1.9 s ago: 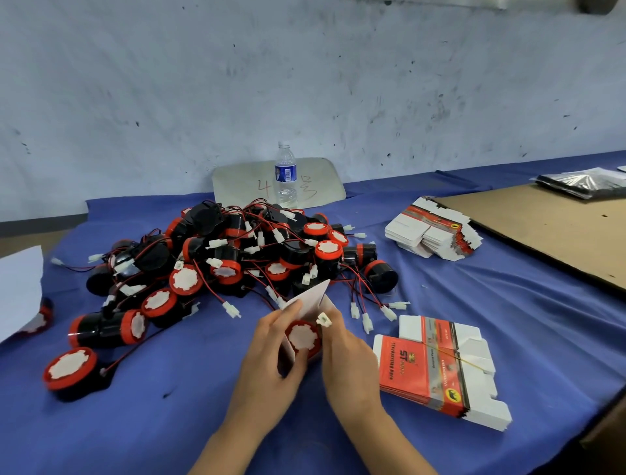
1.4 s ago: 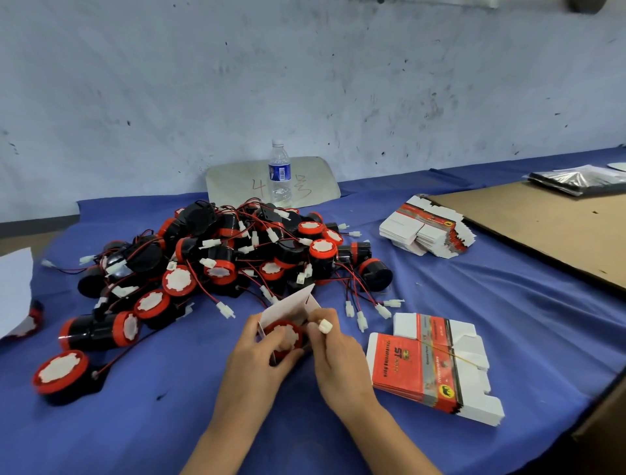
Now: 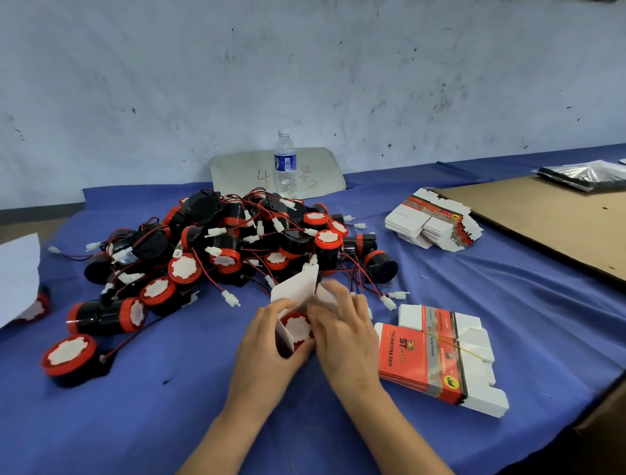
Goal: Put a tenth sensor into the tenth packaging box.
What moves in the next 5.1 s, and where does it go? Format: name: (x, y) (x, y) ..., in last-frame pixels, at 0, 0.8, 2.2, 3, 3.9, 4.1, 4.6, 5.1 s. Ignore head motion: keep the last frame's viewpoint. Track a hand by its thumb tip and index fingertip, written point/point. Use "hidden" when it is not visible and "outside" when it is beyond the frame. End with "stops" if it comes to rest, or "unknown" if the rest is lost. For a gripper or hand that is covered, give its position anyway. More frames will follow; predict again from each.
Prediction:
red and white packaging box: (298, 315) (295, 314) (289, 318) (291, 318) (317, 329) (311, 326) stops
left hand: (316, 342)/(303, 306) (304, 335)/(298, 295) (312, 341)/(307, 306) (279, 339)/(286, 308) (340, 359)/(340, 343) (330, 352)/(331, 339) (292, 328)/(291, 314) (292, 320)/(293, 315)
right hand: (315, 319)/(313, 316) (305, 314)/(300, 302) (302, 322)/(298, 310) (309, 320)/(300, 318) (329, 306)/(321, 297) (315, 316)/(311, 306) (308, 331)/(306, 320) (312, 330)/(316, 329)

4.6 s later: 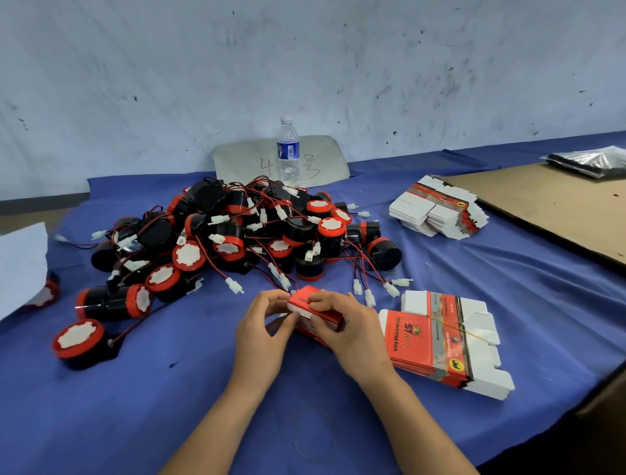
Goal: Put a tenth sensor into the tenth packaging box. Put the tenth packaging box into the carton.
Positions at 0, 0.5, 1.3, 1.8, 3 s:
red and white packaging box: (311, 311) (312, 309) (317, 314) (320, 315) (328, 340)
left hand: (295, 314)/(294, 300) (295, 306)/(296, 300) (287, 319)/(295, 309) (312, 328)/(317, 298) (338, 363)/(333, 332)
right hand: (311, 316)/(309, 305) (315, 315)/(319, 314) (327, 319)/(311, 302) (340, 331)/(322, 299) (300, 357)/(334, 318)

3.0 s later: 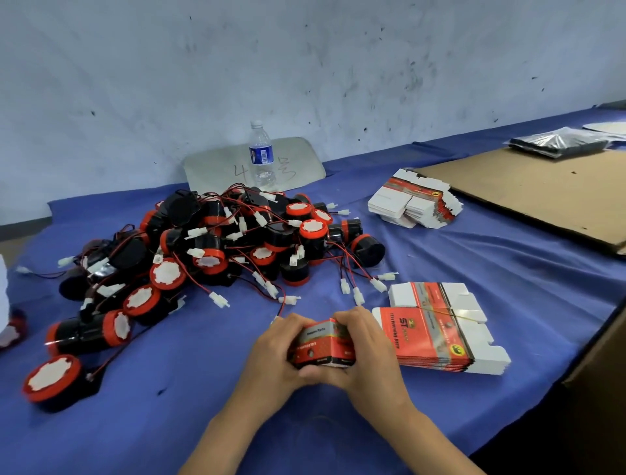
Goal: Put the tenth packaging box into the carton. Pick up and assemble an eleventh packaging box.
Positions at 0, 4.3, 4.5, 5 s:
red and white packaging box: (437, 324) hidden (527, 329) (334, 295)

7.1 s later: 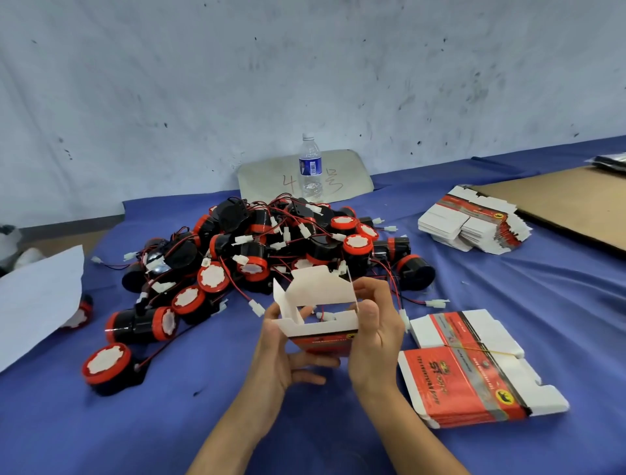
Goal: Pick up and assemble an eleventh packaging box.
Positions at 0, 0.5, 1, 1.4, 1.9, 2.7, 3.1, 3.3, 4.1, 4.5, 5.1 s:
red and white packaging box: (319, 315) (302, 316) (292, 321) (285, 326) (305, 319) (309, 350) (307, 364) (314, 354) (315, 356) (311, 358) (317, 358)
left hand: (277, 323)/(305, 297) (266, 307)/(304, 310) (274, 325)/(301, 319) (271, 325)/(307, 332) (293, 317)/(278, 287) (266, 308)/(288, 313) (278, 319)/(296, 328) (288, 317)/(298, 305) (309, 335)/(312, 312) (303, 332)/(311, 317) (302, 333)/(303, 324)
right hand: (363, 296)/(348, 289) (334, 298)/(337, 287) (312, 309)/(313, 274) (289, 318)/(295, 299) (309, 305)/(316, 310) (317, 295)/(325, 256) (301, 308)/(294, 316) (313, 298)/(311, 301) (317, 297)/(321, 299) (314, 299)/(312, 311) (324, 302)/(318, 334)

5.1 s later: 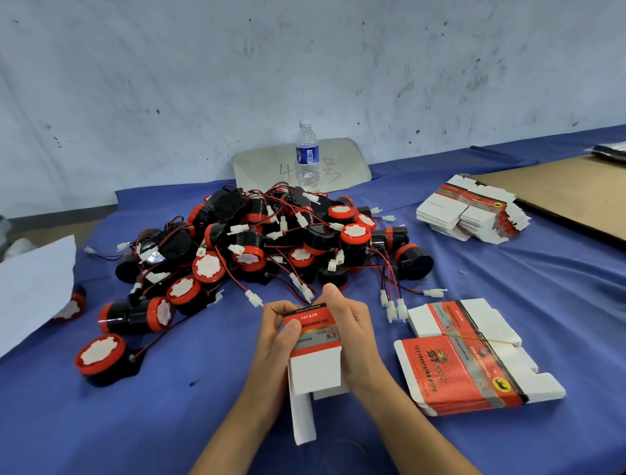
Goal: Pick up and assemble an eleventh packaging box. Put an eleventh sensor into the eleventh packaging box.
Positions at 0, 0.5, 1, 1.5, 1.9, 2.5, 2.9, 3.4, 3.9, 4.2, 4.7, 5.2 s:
red and white packaging box: (315, 348) (298, 349) (304, 336) (310, 344) (319, 341) (320, 345) (328, 335) (342, 319) (336, 316) (321, 324) (292, 294) (292, 309)
red and black wired sensor: (104, 359) (104, 359) (104, 359) (104, 359) (104, 359) (104, 359) (104, 359) (104, 359) (117, 361) (184, 298) (308, 313) (282, 313)
left hand: (299, 323)/(301, 314) (285, 304)/(317, 312) (268, 299)/(315, 305) (292, 308)/(323, 311) (297, 309)/(326, 311) (289, 310)/(319, 309) (294, 321)/(305, 320) (253, 316)/(251, 289) (147, 357)/(119, 340) (175, 269)/(167, 271) (338, 321)/(299, 284) (309, 315)/(284, 286)
right hand: (322, 291)/(315, 323) (307, 294)/(294, 297) (304, 327)/(304, 298) (294, 322)/(307, 317) (306, 315)/(315, 309) (311, 312)/(308, 310) (319, 312)/(328, 292) (350, 295)/(361, 269) (359, 288)/(363, 260) (343, 290)/(331, 283) (324, 317)/(323, 319) (340, 281)/(350, 251)

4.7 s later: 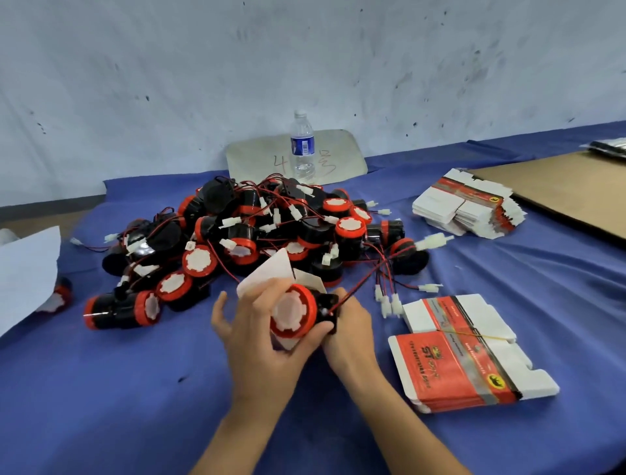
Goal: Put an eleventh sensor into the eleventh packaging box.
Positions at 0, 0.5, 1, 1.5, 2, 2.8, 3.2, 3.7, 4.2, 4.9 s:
red and white packaging box: (284, 289) (284, 304) (296, 311) (271, 294) (288, 311) (289, 298) (284, 305) (314, 307) (274, 292) (287, 298)
red and black wired sensor: (298, 310) (272, 309) (284, 315) (279, 307) (301, 287) (288, 317) (288, 319) (302, 321) (256, 305) (287, 309)
left hand: (331, 317)/(290, 279) (302, 310)/(275, 281) (321, 321)/(298, 285) (312, 324)/(275, 269) (318, 319)/(274, 255) (315, 318)/(299, 273) (292, 314)/(238, 269) (312, 319)/(301, 299) (269, 301)/(253, 292) (295, 307)/(272, 287)
right hand: (316, 312)/(316, 315) (333, 276)/(344, 245) (353, 267)/(371, 230) (268, 321)/(285, 285) (297, 299)/(310, 268) (315, 306)/(301, 300) (329, 298)/(300, 266) (369, 267)/(369, 265) (346, 268)/(340, 278) (318, 298)/(309, 279)

